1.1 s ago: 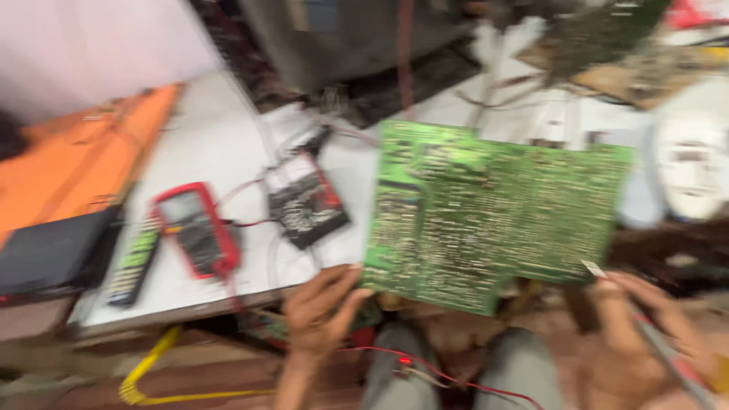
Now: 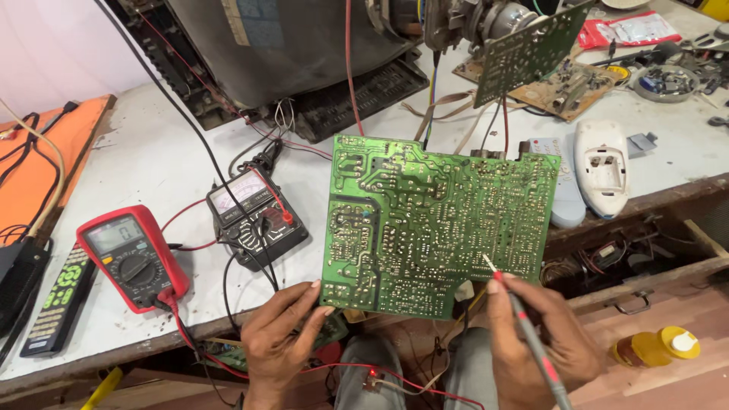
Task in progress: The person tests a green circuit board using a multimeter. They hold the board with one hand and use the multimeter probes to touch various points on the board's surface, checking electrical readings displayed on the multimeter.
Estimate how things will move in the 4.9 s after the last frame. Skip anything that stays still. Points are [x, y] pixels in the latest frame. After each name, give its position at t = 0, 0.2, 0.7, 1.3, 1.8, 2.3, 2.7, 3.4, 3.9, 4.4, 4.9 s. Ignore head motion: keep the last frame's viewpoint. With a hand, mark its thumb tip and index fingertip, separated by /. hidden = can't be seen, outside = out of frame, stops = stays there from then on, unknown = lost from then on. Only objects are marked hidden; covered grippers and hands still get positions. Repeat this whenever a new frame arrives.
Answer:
red and gray multimeter probe: [529, 330] [495, 328] [452, 327] [442, 305] [438, 301] [440, 302] [447, 296] [449, 301] [441, 290] stops
green circuit board: [439, 225] [438, 223] [430, 222] [427, 222] [428, 222] [431, 221] [421, 218] [434, 220] [430, 221] stops
right hand: [498, 284]/[511, 273] [464, 287]/[477, 275] [430, 292]/[446, 272] [420, 270]/[431, 248] [418, 263]/[423, 244] [420, 266]/[425, 247] [420, 259]/[430, 241] [427, 261]/[436, 241] [419, 253]/[428, 235] [413, 255]/[422, 233] [418, 251]/[427, 233]

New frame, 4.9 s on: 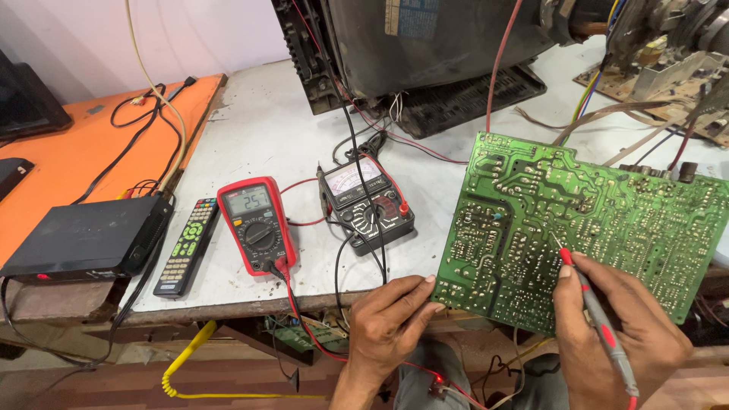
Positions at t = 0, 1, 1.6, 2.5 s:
right hand: [568, 271]/[582, 253] [568, 274]/[581, 258] [564, 283]/[573, 265] [567, 283]/[579, 266]

